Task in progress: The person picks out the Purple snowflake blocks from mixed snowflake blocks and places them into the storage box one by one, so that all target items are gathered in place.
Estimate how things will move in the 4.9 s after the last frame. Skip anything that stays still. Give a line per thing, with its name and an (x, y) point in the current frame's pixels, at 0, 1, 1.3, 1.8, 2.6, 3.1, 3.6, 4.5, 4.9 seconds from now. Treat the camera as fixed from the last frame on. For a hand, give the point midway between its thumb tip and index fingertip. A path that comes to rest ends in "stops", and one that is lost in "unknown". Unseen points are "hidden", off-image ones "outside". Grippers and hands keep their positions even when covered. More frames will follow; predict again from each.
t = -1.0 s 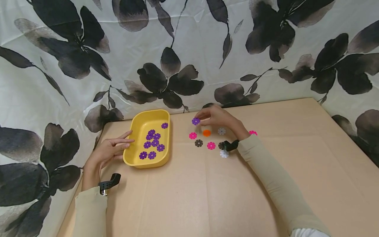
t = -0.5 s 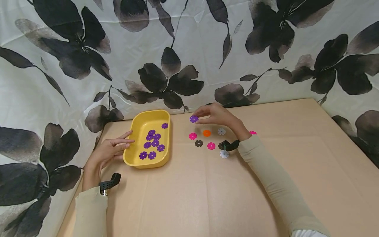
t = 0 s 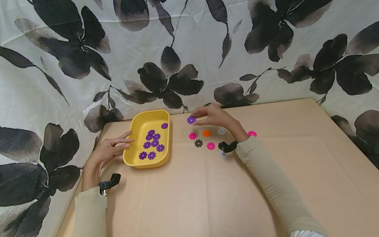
purple snowflake block: (191, 120) (182, 124) (178, 125) (175, 126) (171, 127) (168, 128) (165, 127) (161, 127) (158, 126)
right hand: (191, 122) (182, 126) (179, 127) (175, 128) (172, 129) (167, 129) (165, 129) (161, 128) (157, 127)

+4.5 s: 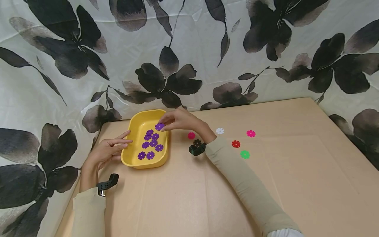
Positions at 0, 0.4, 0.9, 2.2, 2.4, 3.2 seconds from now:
purple snowflake block: (159, 126) (156, 126) (152, 125) (149, 121) (149, 120) (155, 128)
right hand: (159, 128) (156, 127) (151, 126) (148, 120) stops

